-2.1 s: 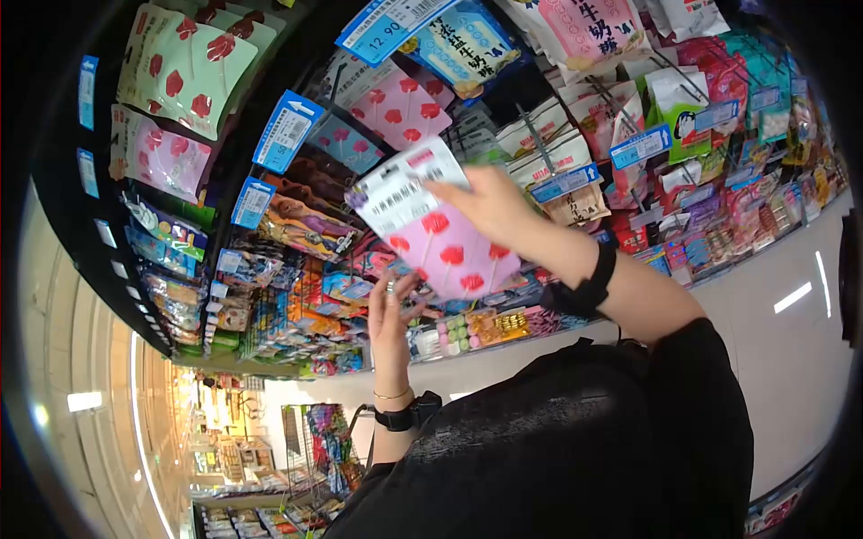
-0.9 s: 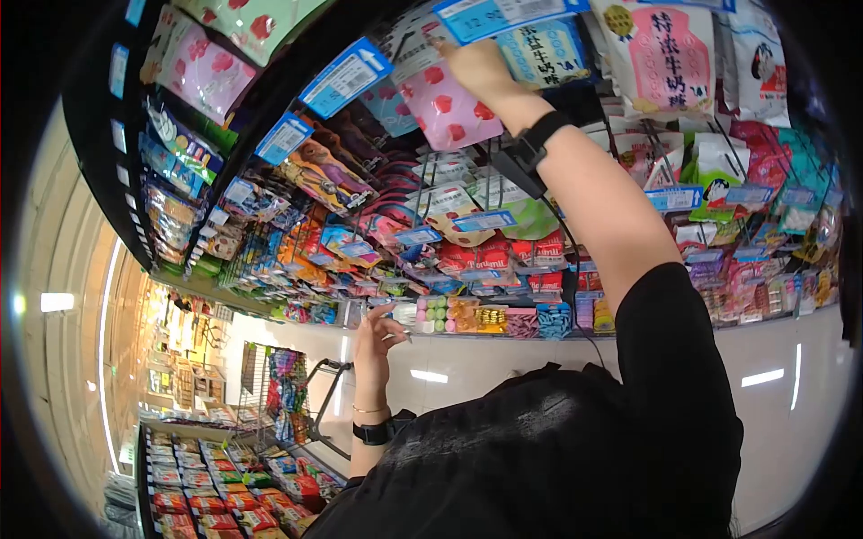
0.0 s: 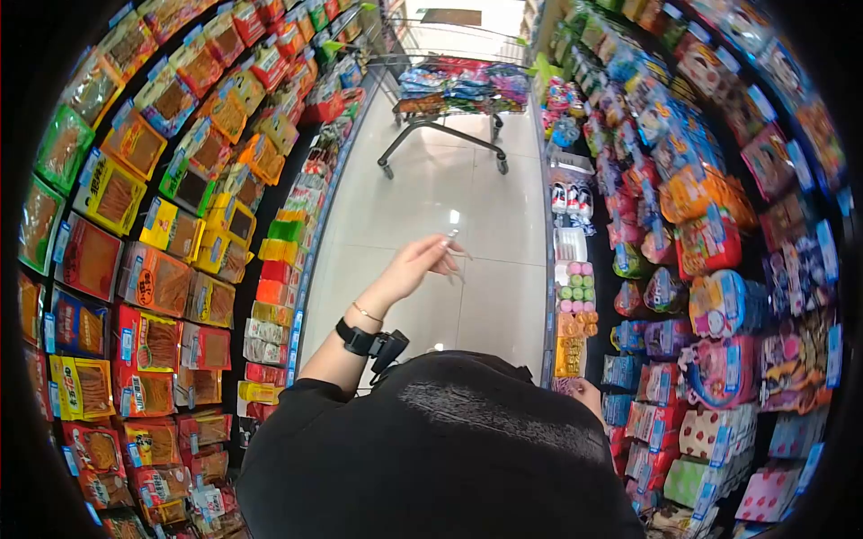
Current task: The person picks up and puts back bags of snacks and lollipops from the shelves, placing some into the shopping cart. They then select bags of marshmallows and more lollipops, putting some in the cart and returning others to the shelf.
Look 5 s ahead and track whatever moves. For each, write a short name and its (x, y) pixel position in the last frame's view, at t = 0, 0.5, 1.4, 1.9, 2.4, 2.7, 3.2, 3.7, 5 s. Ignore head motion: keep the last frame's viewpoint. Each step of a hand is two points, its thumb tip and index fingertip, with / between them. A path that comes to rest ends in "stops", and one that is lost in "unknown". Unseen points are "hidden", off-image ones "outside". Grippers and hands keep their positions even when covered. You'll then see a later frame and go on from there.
brown and white cartoon lollipop bag: hidden hidden hidden (432, 36) (428, 68) (433, 61) (450, 21) (470, 37) (630, 69)
brown and white cartoon lollipop bag: hidden hidden hidden (432, 37) (427, 69) (431, 64) (443, 26) (463, 38) (608, 79)
left hand: (447, 246)/(462, 256) (392, 180)/(398, 184) (379, 60)/(380, 62) (413, 47)/(412, 46) (414, 48)/(412, 48) (415, 49)/(413, 48) (419, 48)/(415, 50) (462, 33)/(477, 38) (610, 73)/(617, 75)
right hand: (571, 389)/(573, 385) (563, 328)/(561, 329) (491, 72)/(490, 74) (448, 29)/(445, 34) (435, 61)/(431, 68) (438, 58)/(440, 65) (459, 23)/(460, 26) (479, 28)/(485, 33) (651, 84)/(654, 88)

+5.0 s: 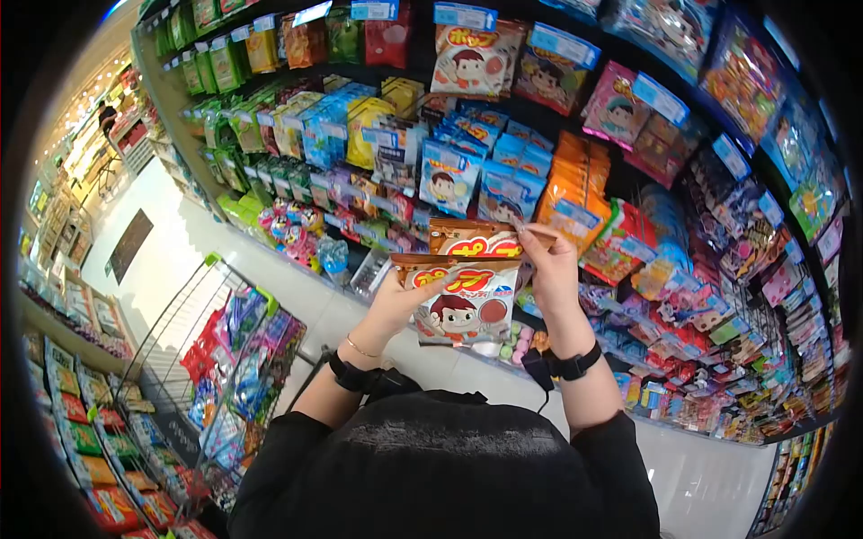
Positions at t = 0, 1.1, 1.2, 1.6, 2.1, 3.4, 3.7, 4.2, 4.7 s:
brown and white cartoon lollipop bag: (479, 247) (456, 48) (460, 42) (464, 36) (469, 42) (474, 10) hidden hidden hidden
brown and white cartoon lollipop bag: (460, 299) (387, 142) (388, 144) (398, 140) (401, 139) (450, 66) (461, 55) (463, 58) (468, 65)
left hand: (443, 278)/(441, 258) (357, 119)/(368, 118) (358, 120)/(368, 120) (367, 118)/(377, 115) (370, 118)/(381, 117) (431, 42)/(444, 45) (441, 26)/(451, 26) (448, 29)/(457, 32) (452, 41)/(455, 41)
right hand: (524, 232)/(521, 225) (490, 38)/(491, 35) (493, 34)/(493, 30) (493, 32)/(495, 27) (498, 27)/(501, 27) (481, 49)/(485, 47) (495, 33)/(493, 29) (495, 34)/(496, 32) (505, 41)/(513, 42)

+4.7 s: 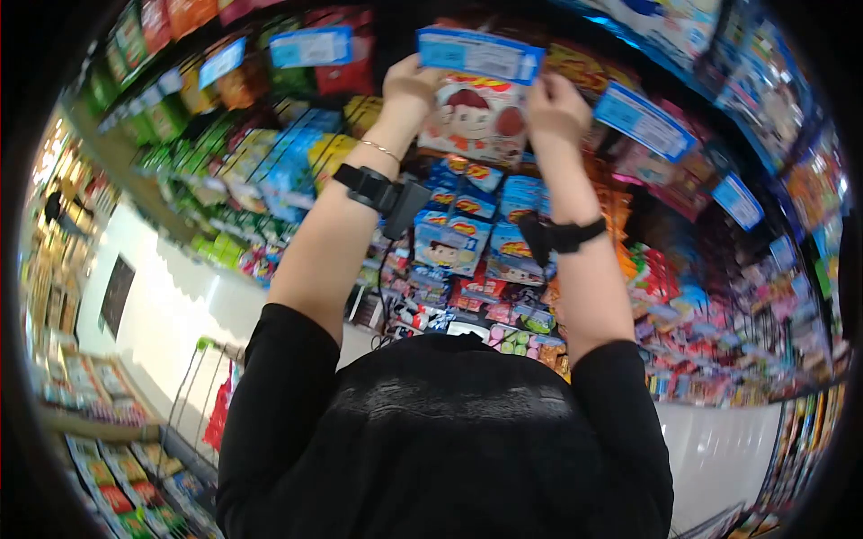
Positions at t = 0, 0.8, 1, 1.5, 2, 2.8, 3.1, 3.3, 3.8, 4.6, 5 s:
purple blueberry marshmallow bag: hidden (253, 392) (253, 392) (253, 392) (253, 392) (258, 400) (236, 404) (198, 415) (201, 449) (449, 520) (581, 525)
purple blueberry marshmallow bag: hidden hidden hidden hidden hidden hidden (234, 412) (194, 420) (219, 480) outside outside
purple blueberry marshmallow bag: hidden hidden hidden hidden hidden hidden hidden hidden (182, 484) outside outside
left hand: (443, 71)/(447, 68) (278, 412)/(282, 410) (255, 497)/(251, 498) outside outside outside outside outside (189, 488)/(193, 474) outside/(423, 532) outside/(533, 534)
right hand: (534, 79)/(541, 77) (395, 334)/(384, 328) (326, 387)/(317, 380) (221, 456)/(216, 446) (247, 406)/(231, 410) (256, 400)/(257, 405) (229, 398)/(223, 402) (190, 406)/(180, 396) (221, 490)/(215, 468) outside/(472, 529) outside/(598, 528)

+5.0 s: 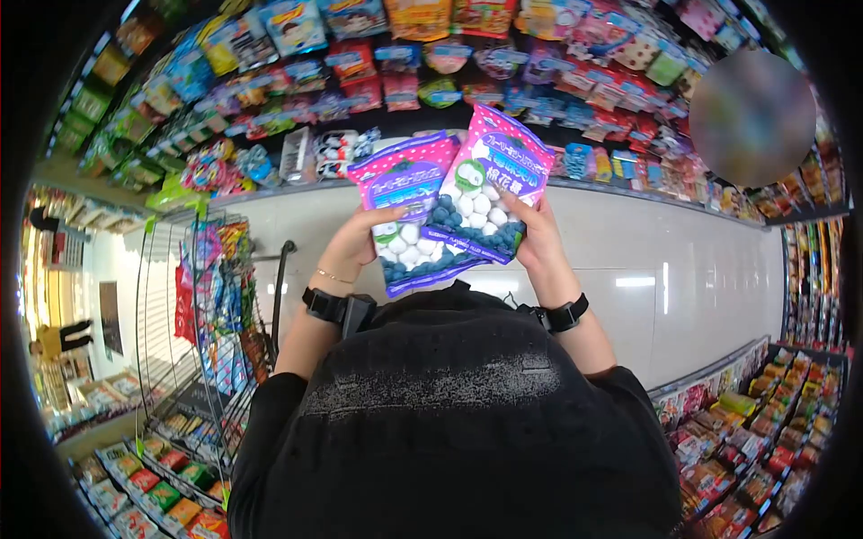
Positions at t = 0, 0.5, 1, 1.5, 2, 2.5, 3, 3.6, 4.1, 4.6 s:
purple blueberry marshmallow bag: (489, 185) (573, 190) (487, 141) (460, 119) (614, 259) (705, 331) (725, 287) (749, 265) (789, 257) (793, 185)
purple blueberry marshmallow bag: (411, 216) (391, 194) (282, 169) (267, 157) (445, 147) (638, 210) (685, 165) (738, 162) (767, 193) (758, 155)
purple blueberry marshmallow bag: (421, 220) (399, 198) hidden hidden hidden hidden hidden hidden hidden (759, 160)
left hand: (398, 210)/(413, 200) (361, 184)/(380, 179) (254, 164)/(276, 159) (236, 150)/(255, 145) (430, 118)/(446, 127) (641, 191)/(641, 198) (685, 158)/(684, 157) (741, 155)/(738, 157) (769, 184)/(766, 186) (760, 143)/(756, 143)
right hand: (505, 195)/(508, 171) (605, 193)/(589, 179) (537, 127)/(498, 114) (484, 139)/(476, 125) (632, 290)/(626, 264) (711, 351)/(709, 331) (733, 302)/(726, 288) (753, 278)/(749, 270) (792, 268)/(790, 262) (797, 187)/(794, 181)

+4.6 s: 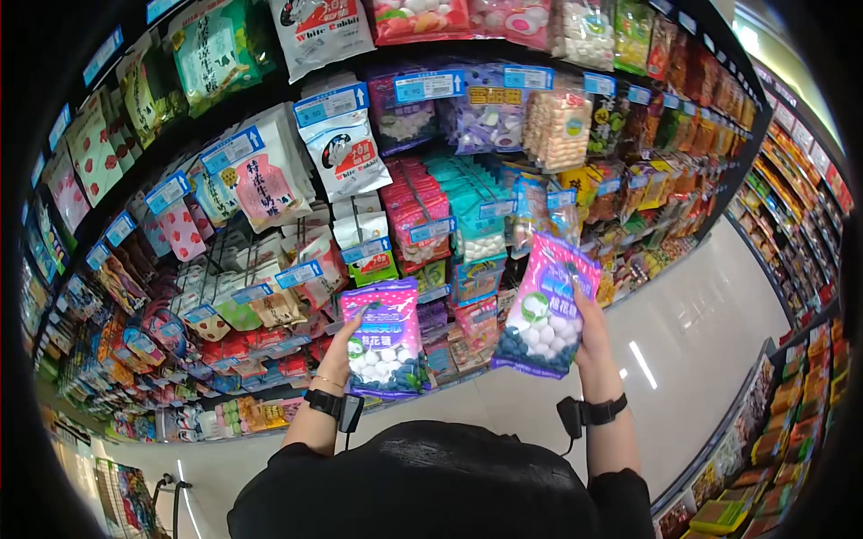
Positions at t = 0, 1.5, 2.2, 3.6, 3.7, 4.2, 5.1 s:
purple blueberry marshmallow bag: (546, 307) (435, 134) (433, 140) (411, 104) (410, 117) stops
purple blueberry marshmallow bag: (383, 340) (465, 374) (479, 362) (441, 356) (441, 334) (452, 228) (430, 166)
purple blueberry marshmallow bag: (391, 346) hidden hidden (449, 355) (446, 330) (431, 221) (352, 272)
left hand: (360, 317)/(376, 314) (443, 380)/(438, 370) (462, 362)/(455, 359) (415, 364)/(403, 355) (415, 335)/(400, 329) (413, 213)/(415, 210) (346, 273)/(339, 261)
right hand: (576, 290)/(566, 277) (457, 113)/(449, 101) (455, 111)/(447, 106) (420, 131)/(437, 115) (434, 165)/(439, 139) (459, 206)/(450, 198) (451, 125)/(444, 122)

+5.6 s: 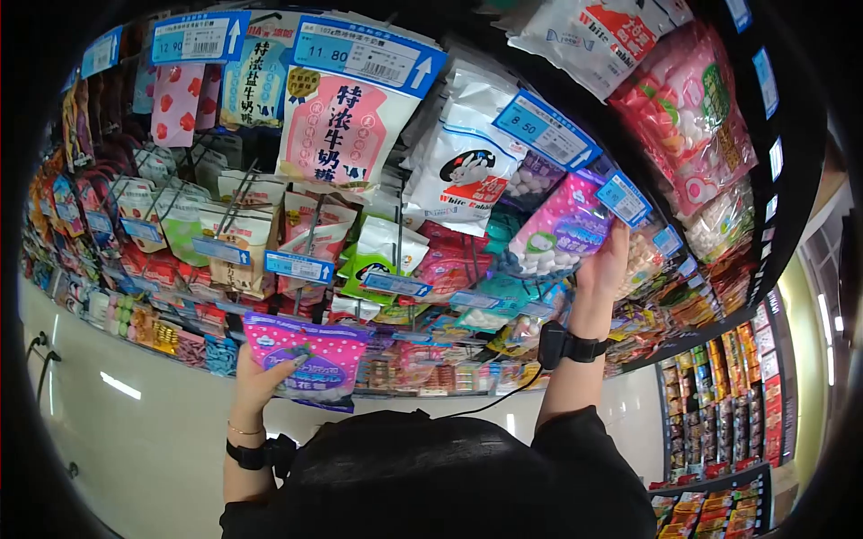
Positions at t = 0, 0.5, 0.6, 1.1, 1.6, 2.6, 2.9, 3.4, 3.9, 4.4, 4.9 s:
purple blueberry marshmallow bag: (564, 226) (563, 228) (563, 230) (563, 237) (557, 226) (561, 190) (573, 180) (570, 200) (570, 200) hidden hidden
purple blueberry marshmallow bag: (307, 360) (299, 354) (298, 354) (294, 361) (309, 380) (444, 416) (470, 415) (557, 320) (612, 246) (587, 215) (595, 208)
left hand: (294, 361)/(290, 338) (288, 356)/(285, 333) (286, 356)/(282, 333) (283, 360)/(279, 339) (302, 377)/(294, 356) (447, 419)/(416, 398) (479, 421)/(446, 404) (544, 309)/(528, 291) (525, 313)/(502, 289) (510, 370)/(490, 344) (417, 444)/(410, 407)
right hand: (619, 219)/(615, 200) (610, 213)/(610, 197) (612, 215)/(610, 198) (615, 219)/(609, 202) (613, 213)/(608, 200) (588, 178)/(581, 175) (587, 181)/(588, 171) (588, 296)/(574, 287) (630, 224)/(619, 218) (605, 193)/(597, 183) (611, 220)/(619, 202)

